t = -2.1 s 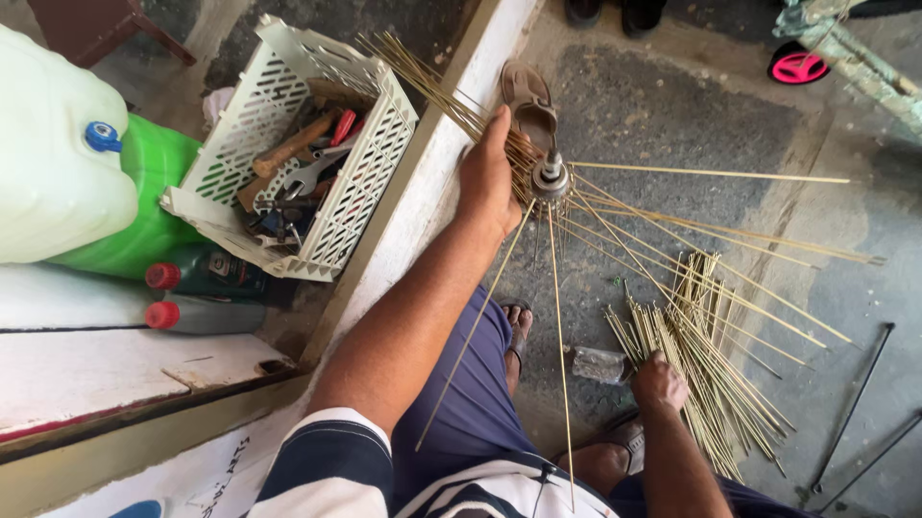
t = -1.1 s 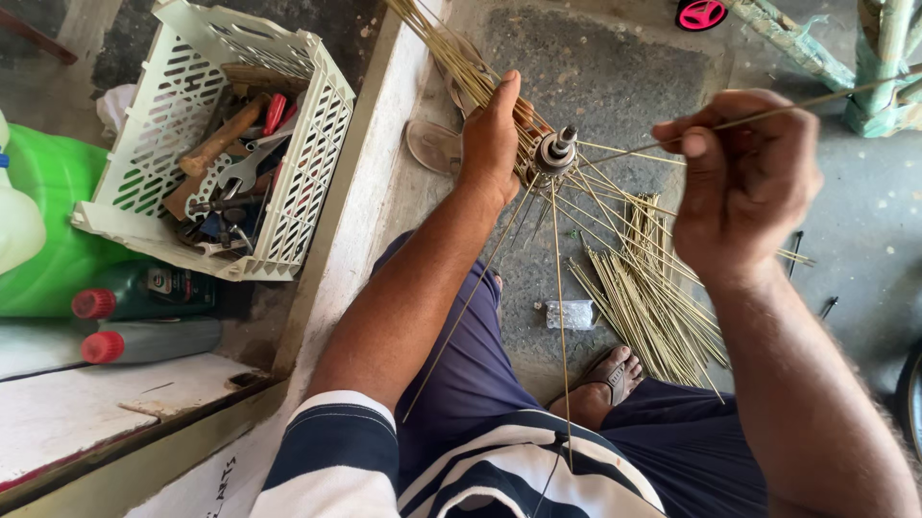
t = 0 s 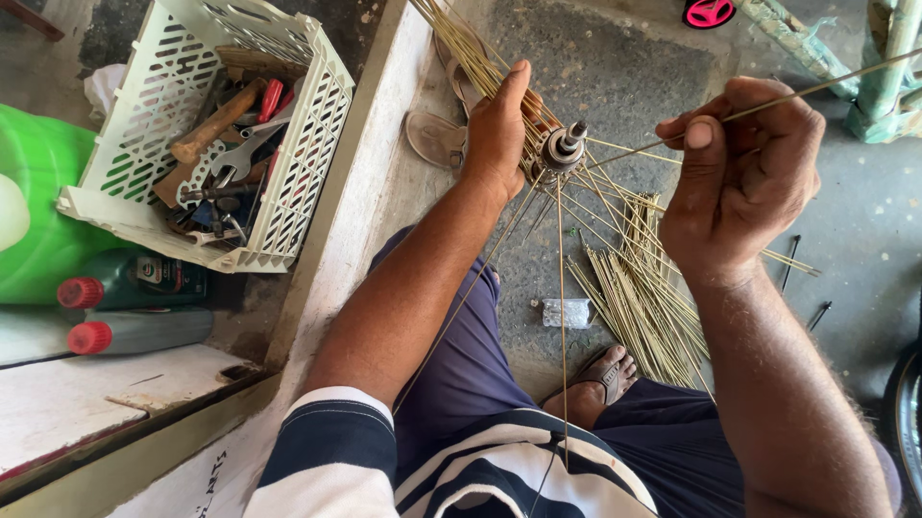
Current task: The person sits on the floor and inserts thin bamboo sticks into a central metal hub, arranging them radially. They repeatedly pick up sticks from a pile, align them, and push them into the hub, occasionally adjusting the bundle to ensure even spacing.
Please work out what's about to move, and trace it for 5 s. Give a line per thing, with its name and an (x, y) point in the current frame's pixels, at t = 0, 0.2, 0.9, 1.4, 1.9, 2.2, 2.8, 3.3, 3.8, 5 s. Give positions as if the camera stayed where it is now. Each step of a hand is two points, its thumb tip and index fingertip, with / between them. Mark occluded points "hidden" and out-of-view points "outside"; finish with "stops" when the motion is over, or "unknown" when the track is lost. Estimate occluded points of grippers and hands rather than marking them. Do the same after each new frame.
metal wheel hub laced with spokes: (562, 150) (561, 148) (527, 131) (517, 136) (529, 131) (551, 144) (546, 145) (540, 135) (533, 126) (507, 137)
thin golden spoke: (756, 109) (622, 149) hidden hidden hidden hidden hidden hidden hidden hidden
thin golden spoke: hidden hidden hidden hidden hidden (860, 196) (728, 130) hidden hidden hidden
left hand: (519, 65)/(530, 96) (515, 67)/(524, 86) (463, 60)/(481, 84) (451, 59)/(470, 79) (466, 57)/(487, 78) (494, 64)/(511, 88) (488, 63)/(504, 89) (477, 59)/(494, 82) (466, 52)/(488, 74) (451, 65)/(463, 80)
right hand: (710, 103)/(734, 94) (694, 123)/(710, 108) (609, 301)/(620, 302) (614, 307)/(616, 305) (760, 274)/(774, 261) (854, 194)/(882, 178) (602, 161)/(619, 154) (730, 216)/(766, 203) (590, 180)/(581, 156) (614, 313)/(613, 306)

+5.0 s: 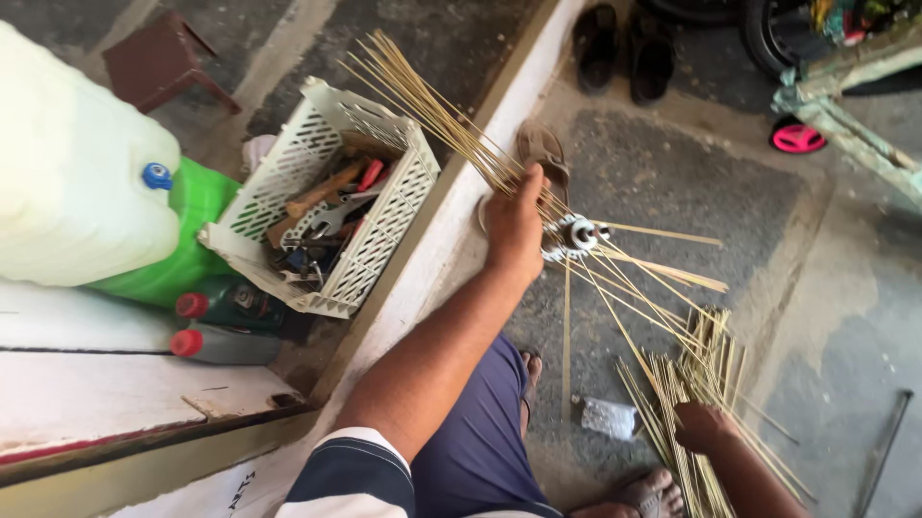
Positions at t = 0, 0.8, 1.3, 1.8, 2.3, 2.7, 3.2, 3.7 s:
metal wheel hub laced with spokes: (575, 235) (588, 227) (628, 252) (642, 259) (636, 256) (630, 274) (751, 323) (773, 345)
thin golden spoke: hidden hidden (887, 355) (826, 345) hidden hidden hidden hidden
left hand: (533, 171)/(542, 182) (545, 163)/(556, 170) (590, 176)/(597, 186) (608, 180)/(615, 189) (603, 178)/(611, 185) (650, 181)/(654, 194) (825, 229)/(754, 254) (881, 240)/(790, 262)
right hand: (676, 424)/(676, 416) (761, 389)/(773, 392) outside (730, 306)/(745, 304) (737, 326)/(763, 295) (753, 339)/(780, 319) (778, 338)/(785, 312) (765, 353)/(754, 333)

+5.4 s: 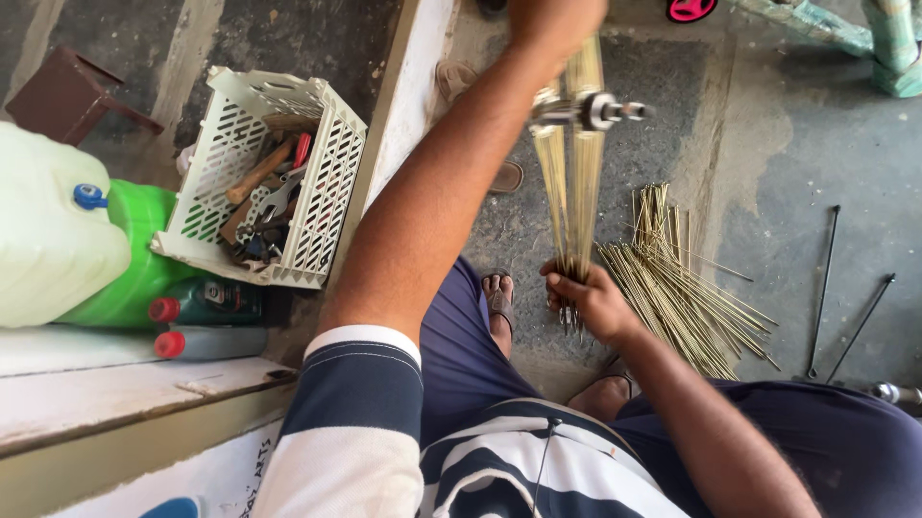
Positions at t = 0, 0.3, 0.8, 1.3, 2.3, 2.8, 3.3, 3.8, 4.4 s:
metal wheel hub laced with spokes: (573, 111) (516, 165) (501, 196) (507, 203) (545, 216) (544, 221) (543, 226) (535, 233) (452, 235)
brown buckled sandal: (455, 82) (455, 82) (455, 82) (455, 82) (455, 82) (470, 119) (492, 111) (511, 104) (511, 104)
brown buckled sandal: (501, 176) (501, 176) (501, 176) (501, 176) (501, 176) (475, 155) hidden hidden hidden
left hand: outside (515, 99)/(491, 86) (493, 160)/(480, 149) (528, 172)/(510, 147) (456, 215)/(455, 208) (454, 183)/(445, 179) unknown
right hand: (549, 281)/(542, 271) (522, 308)/(542, 280) (496, 313)/(515, 285) (474, 296)/(483, 288) (549, 305)/(553, 304) (545, 308)/(547, 302) (537, 312)/(540, 308) (500, 332)/(510, 309) (567, 349)/(571, 337)

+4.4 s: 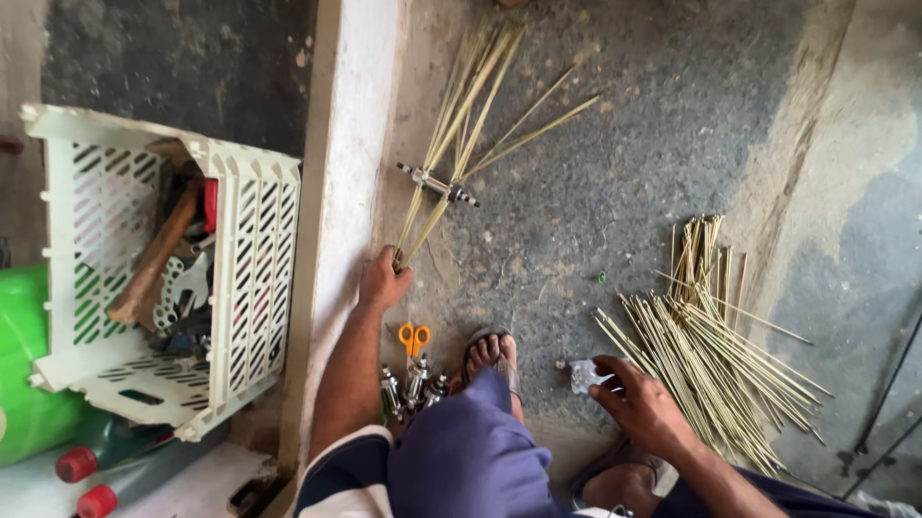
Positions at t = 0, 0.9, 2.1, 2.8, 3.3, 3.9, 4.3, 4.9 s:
handful of golden spokes: hidden hidden hidden (666, 324) (722, 349) (734, 330) (844, 412) outside
left hand: (413, 268)/(398, 257) (470, 148)/(431, 96) outside/(647, 435) (376, 385)/(366, 381) (429, 334)/(413, 322) (410, 322)/(397, 312) (403, 325)/(392, 318) (191, 454)/(185, 411)
right hand: (591, 390)/(594, 361) (576, 405)/(585, 371) (643, 344)/(649, 319) (666, 353)/(691, 336) (706, 374)/(711, 368) (730, 379)/(732, 378) (793, 422)/(763, 408) (901, 483)/(863, 461)

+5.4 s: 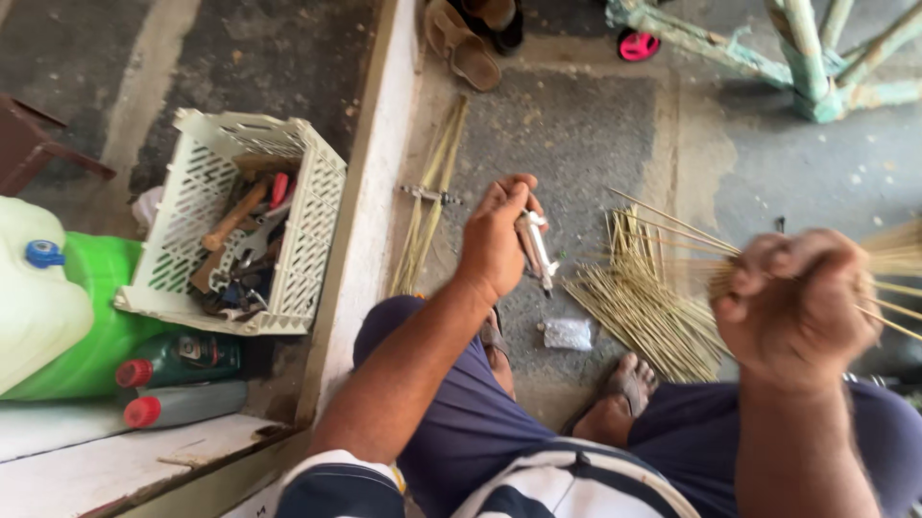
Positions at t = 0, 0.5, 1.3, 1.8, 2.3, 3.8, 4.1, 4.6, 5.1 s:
bare shiny metal wheel hub: (534, 248) (543, 233) (534, 233) (530, 215) (527, 206) (501, 196) stops
handful of golden spokes: (792, 269) (707, 241) (733, 245) (757, 202) (726, 178) (620, 225) (607, 226) (567, 217) (559, 212)
left hand: (516, 181)/(530, 179) (471, 165)/(537, 168) (533, 191)/(538, 172) (525, 189)/(523, 175) (538, 194)/(534, 175) (505, 185)/(508, 167) stops
right hand: (851, 263)/(784, 288) (689, 232)/(643, 253) (704, 225)/(667, 244) (734, 180)/(696, 199) (681, 153)/(664, 166) (576, 228)/(566, 252) (551, 242)/(541, 243) (533, 237)/(525, 233) (521, 235)/(518, 225)

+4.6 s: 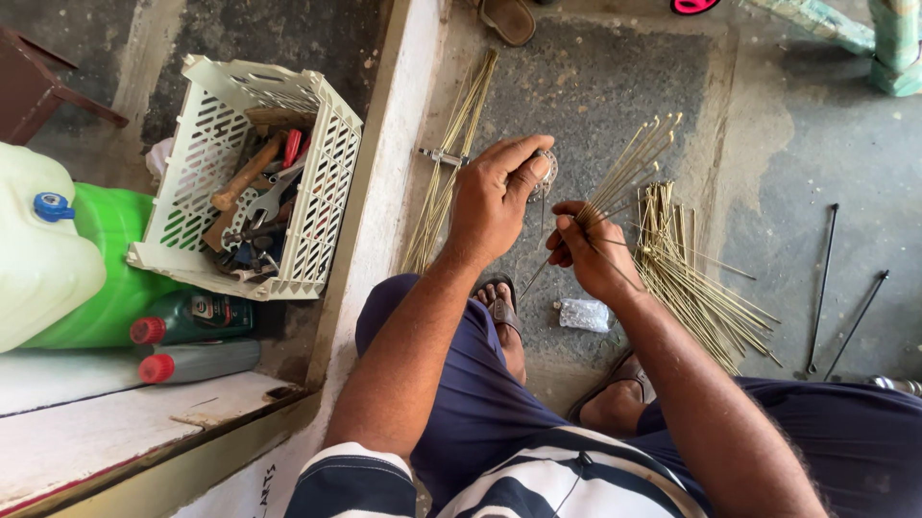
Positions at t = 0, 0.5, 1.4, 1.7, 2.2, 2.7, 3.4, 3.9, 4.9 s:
bare shiny metal wheel hub: (542, 170) (543, 174) (544, 172) (547, 179) (551, 184) stops
handful of golden spokes: (602, 199) (593, 192) (647, 216) (730, 195) (667, 185) (702, 168) (689, 166) (695, 180) (699, 171)
left hand: (545, 160)/(547, 139) (546, 162)/(548, 142) (548, 163)/(550, 144) (553, 169)/(554, 146) (560, 174)/(562, 152) (566, 176)/(569, 155) stops
right hand: (563, 219)/(554, 213) (550, 215)/(546, 204) (602, 216)/(593, 227) (679, 175)/(664, 186) (619, 165)/(613, 174) (658, 139)/(633, 162) (639, 136)/(615, 165) (653, 140)/(632, 161) (642, 133)/(618, 159)

